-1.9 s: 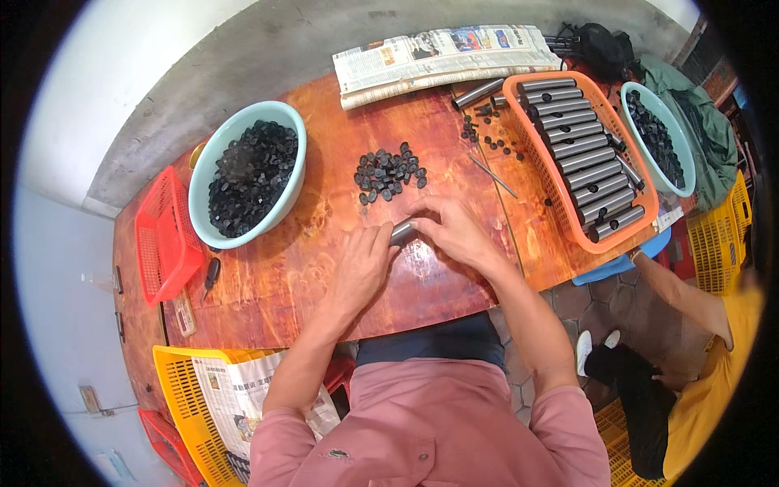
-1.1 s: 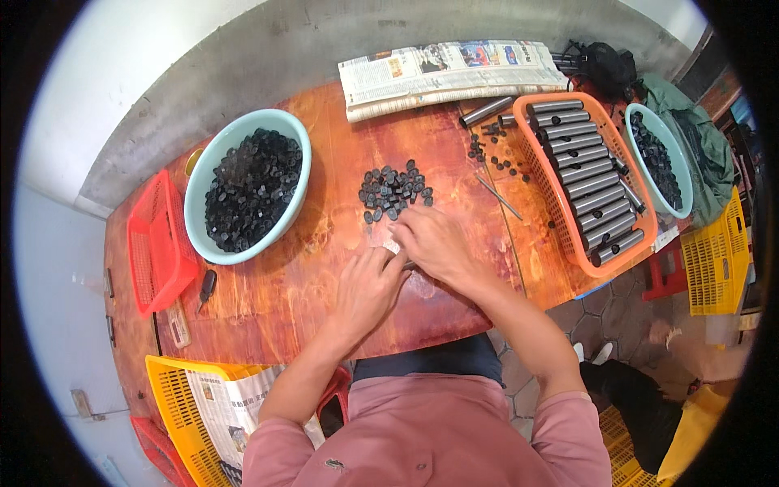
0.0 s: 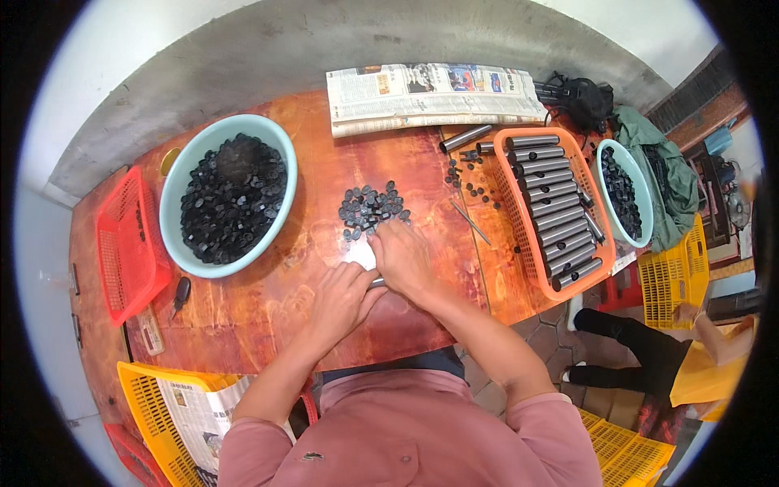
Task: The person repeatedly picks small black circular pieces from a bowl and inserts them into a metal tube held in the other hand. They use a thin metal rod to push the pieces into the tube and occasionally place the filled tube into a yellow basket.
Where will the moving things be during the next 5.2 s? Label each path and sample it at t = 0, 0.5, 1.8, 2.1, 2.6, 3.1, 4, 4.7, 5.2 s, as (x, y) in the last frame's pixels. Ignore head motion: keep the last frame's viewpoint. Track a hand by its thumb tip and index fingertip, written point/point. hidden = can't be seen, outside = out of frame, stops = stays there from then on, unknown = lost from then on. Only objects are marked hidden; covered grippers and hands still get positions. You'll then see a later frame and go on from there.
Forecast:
metal tube: (376, 282) (376, 284) (349, 285) (367, 277) (357, 260) (334, 260) (356, 275) (361, 278) (366, 276)
small black round piece: hidden hidden hidden hidden hidden hidden (409, 173) (427, 245) (420, 251)
left hand: (382, 293)/(377, 277) (384, 292)/(377, 280) (345, 256)/(366, 269) (362, 248)/(379, 266) (372, 260)/(367, 258) (338, 237)/(343, 239) (345, 250)/(370, 247) (355, 263)/(371, 246) (361, 267)/(374, 246)
right hand: (372, 241)/(381, 241) (371, 241)/(381, 242) (397, 226)/(387, 239) (404, 222)/(396, 242) (404, 225)/(396, 239) (409, 223)/(403, 230) (406, 179)/(406, 165) (429, 250)/(437, 238) (426, 260)/(420, 244)

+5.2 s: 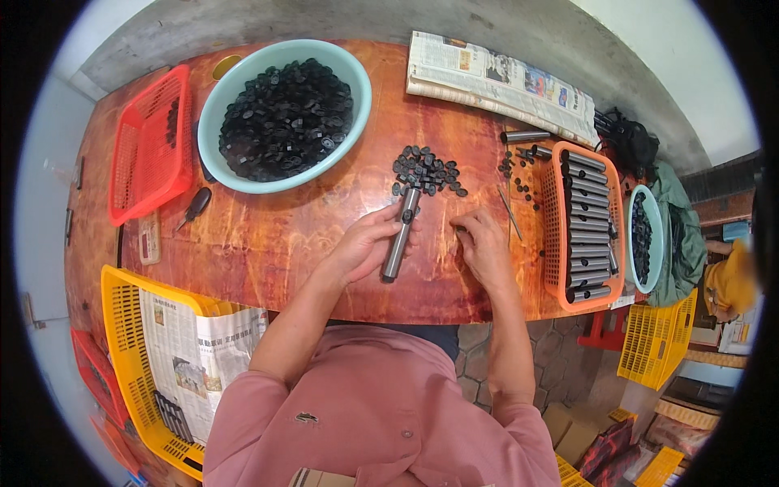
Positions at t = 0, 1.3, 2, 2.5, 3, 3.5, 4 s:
metal tube: (400, 234) (407, 237) (400, 276) (421, 250) (421, 233) (421, 240) (421, 243)
small black round piece: (455, 225) (411, 223) hidden hidden hidden hidden hidden
left hand: (400, 223)/(416, 207) (406, 225)/(417, 201) (416, 247)/(419, 265) (420, 257)/(425, 254) (415, 247)/(419, 225) (418, 253)/(421, 232) (415, 255)/(419, 237)
right hand: (458, 235)/(457, 218) (417, 232)/(418, 217) (422, 238)/(423, 223) (440, 239)/(446, 215) (441, 229)/(439, 218) (442, 245)/(442, 232) (433, 194)/(439, 195)

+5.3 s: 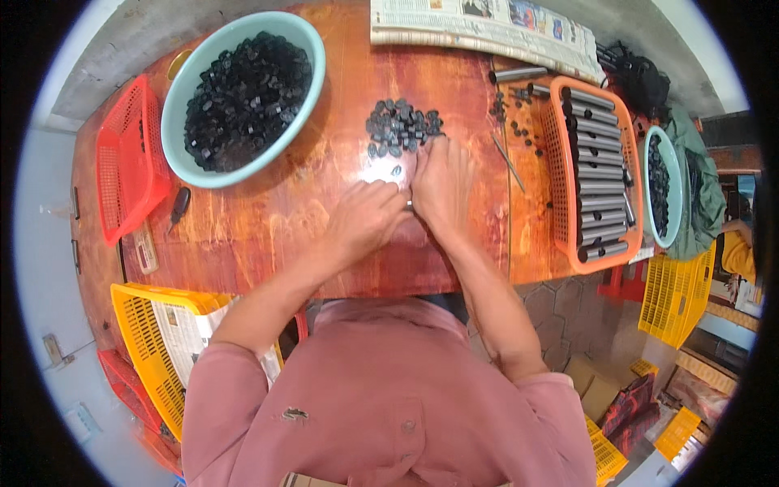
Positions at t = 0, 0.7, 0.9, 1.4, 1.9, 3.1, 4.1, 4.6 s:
metal tube: (408, 205) (383, 193) (389, 197) (396, 199) (402, 202) stops
left hand: (404, 223)/(401, 207) (371, 170)/(396, 171) (379, 172)/(403, 177) (393, 169)/(413, 184) (400, 173)/(421, 187) stops
right hand: (421, 157)/(429, 154) (437, 201)/(440, 199) (437, 202)/(440, 200) stops

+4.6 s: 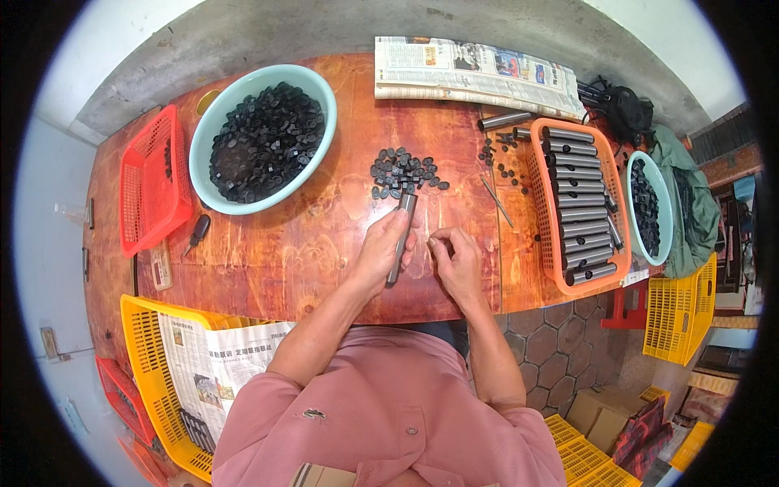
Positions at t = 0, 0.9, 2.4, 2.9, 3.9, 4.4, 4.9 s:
metal tube: (400, 239) (406, 230) (427, 230) (427, 228) (426, 231) stops
left hand: (401, 210)/(419, 223) (393, 206)/(419, 205) (420, 223)/(426, 206) (421, 222)/(424, 205) stops
right hand: (434, 241)/(439, 239) (434, 240)/(438, 239) (426, 260)/(432, 240) (428, 260)/(434, 240) (430, 261)/(434, 242) (428, 263)/(433, 243) (485, 220)/(492, 210)

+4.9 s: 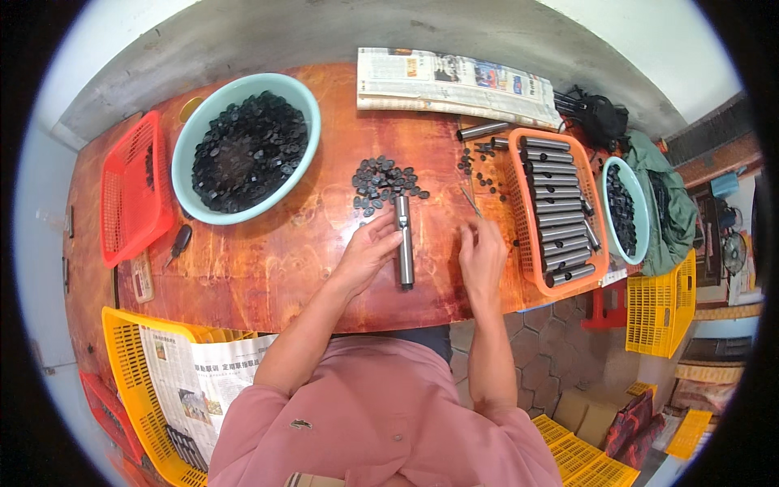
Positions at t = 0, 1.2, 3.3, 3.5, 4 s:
metal tube: (404, 241) (398, 241) (393, 242) (392, 239) (384, 233)
thin metal rod: (473, 206) (443, 220) (434, 228) (435, 223) (483, 211)
left hand: (401, 234)/(404, 210) (396, 228)/(405, 211) (392, 224)/(396, 215) (391, 222)/(396, 215) (374, 220)/(386, 201)
right hand: (466, 228)/(472, 218) (443, 215)/(442, 212) (434, 222)/(435, 224) (441, 215)/(439, 219) (490, 218)/(494, 212)

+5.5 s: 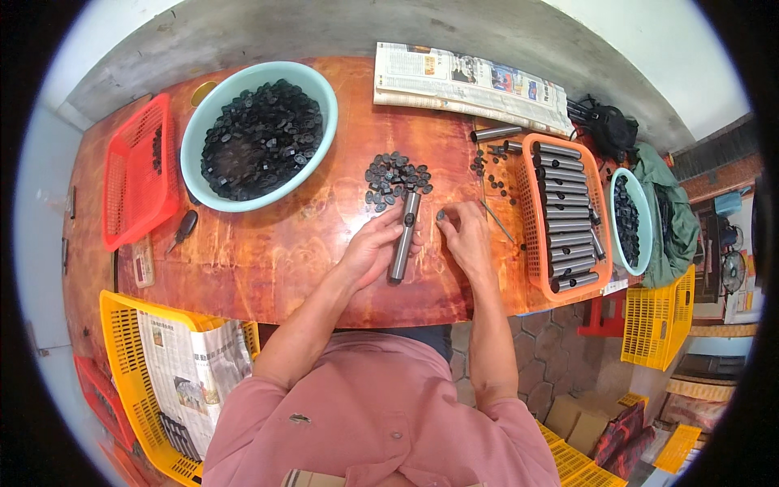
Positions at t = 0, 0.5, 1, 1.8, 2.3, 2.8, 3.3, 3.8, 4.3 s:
metal tube: (404, 236) (408, 239) (406, 243) (405, 267) (410, 274) (417, 252) (406, 243) (410, 250) (409, 253)
small black round piece: (441, 217) (416, 222) (413, 229) hidden hidden hidden hidden hidden hidden
left hand: (400, 224)/(412, 205) (405, 226)/(416, 206) (405, 226)/(414, 211) (415, 235)/(422, 247) (422, 246)/(430, 263) (418, 255)/(425, 254) (402, 256)/(404, 232) (408, 260)/(408, 240) (409, 265)/(408, 247)
right hand: (442, 221)/(448, 209) (420, 232)/(425, 217) (417, 238)/(420, 227) (424, 232)/(427, 218) (432, 240)/(433, 222) (438, 237)/(439, 216) (426, 236)/(422, 227) (429, 251)/(428, 240) (417, 208)/(422, 206)

